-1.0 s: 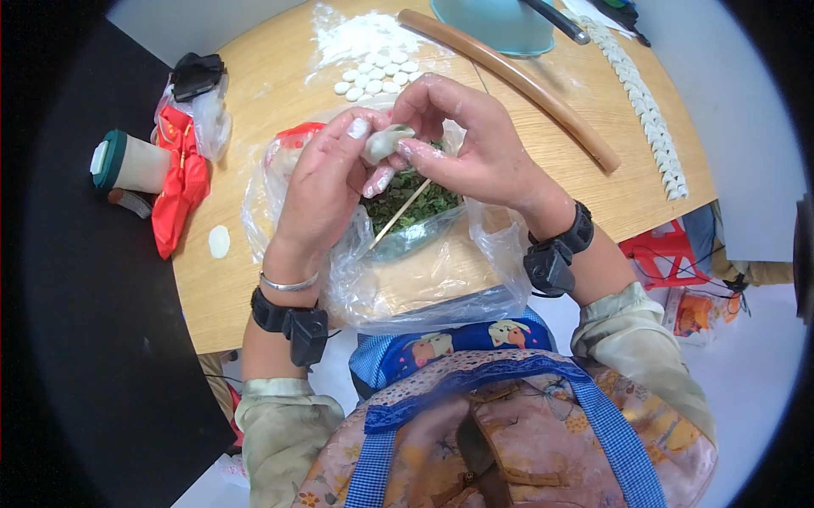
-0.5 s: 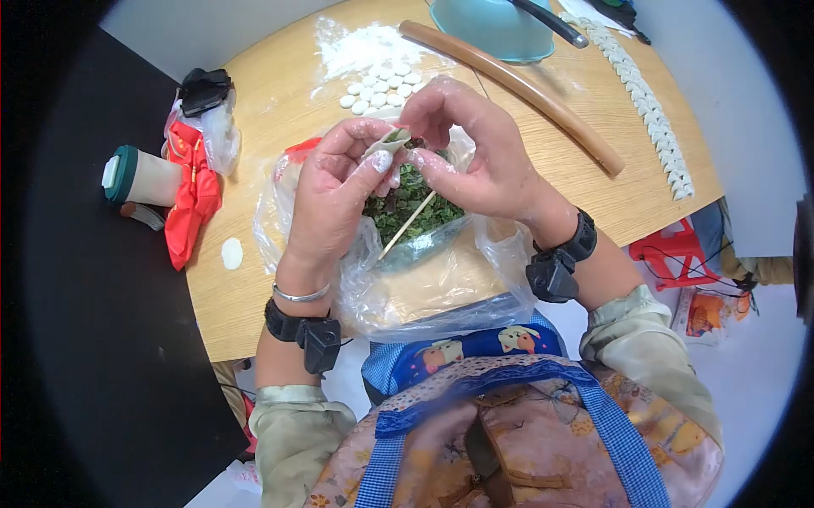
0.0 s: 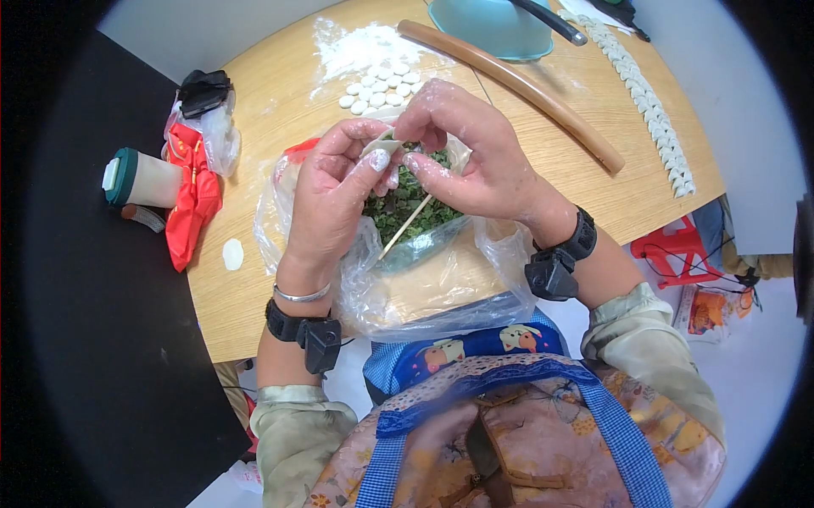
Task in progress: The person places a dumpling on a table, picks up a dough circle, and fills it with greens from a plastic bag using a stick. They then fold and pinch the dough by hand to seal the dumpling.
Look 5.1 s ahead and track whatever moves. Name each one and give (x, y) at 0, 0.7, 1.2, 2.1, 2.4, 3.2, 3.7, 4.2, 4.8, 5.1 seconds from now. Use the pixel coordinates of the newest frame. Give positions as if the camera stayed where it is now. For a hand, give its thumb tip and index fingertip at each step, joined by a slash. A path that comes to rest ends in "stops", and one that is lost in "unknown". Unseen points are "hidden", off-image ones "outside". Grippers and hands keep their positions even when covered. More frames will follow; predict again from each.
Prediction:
white dumpling with green filling: (383, 145) (380, 145) (388, 149) (392, 162) (387, 156) (399, 163) (410, 175) (414, 179) (414, 176) (412, 172)
left hand: (383, 150)/(386, 130) (380, 148)/(385, 126) (382, 153)/(392, 137) (388, 161)/(392, 144) (388, 162)/(391, 142) (393, 169)/(395, 145) (403, 178)/(401, 137) (401, 182)/(402, 143) (401, 179)/(405, 158) (403, 175)/(404, 157)
right hand: (417, 164)/(412, 140) (415, 168)/(406, 140) (405, 175)/(428, 151) (402, 191)/(437, 163) (397, 175)/(414, 157) (411, 148)/(420, 156) (411, 141)/(392, 151) (402, 153)/(413, 160) (406, 142)/(411, 157) (404, 143)/(398, 154)

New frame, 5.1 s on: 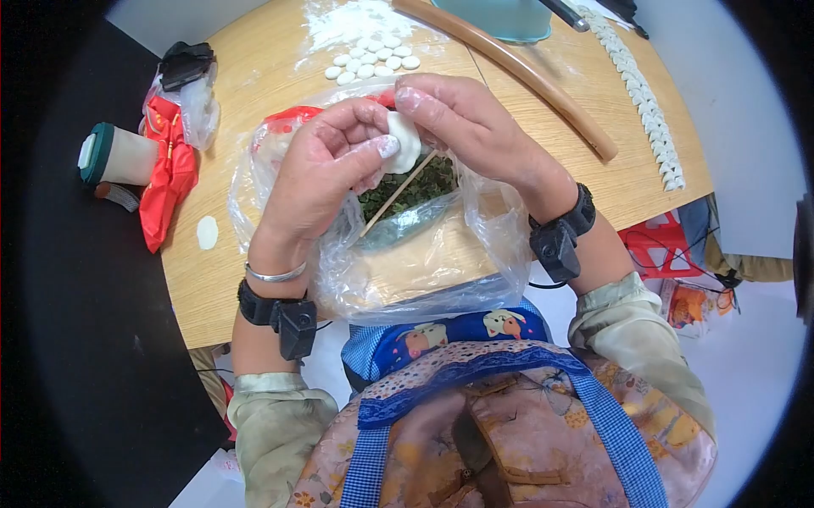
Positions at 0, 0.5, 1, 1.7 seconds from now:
white dumpling with green filling: (403, 142) (394, 134) (386, 129) (390, 127)
left hand: (393, 144)/(395, 127) (382, 129)/(387, 115) (379, 127)/(378, 112) (376, 120)/(386, 114)

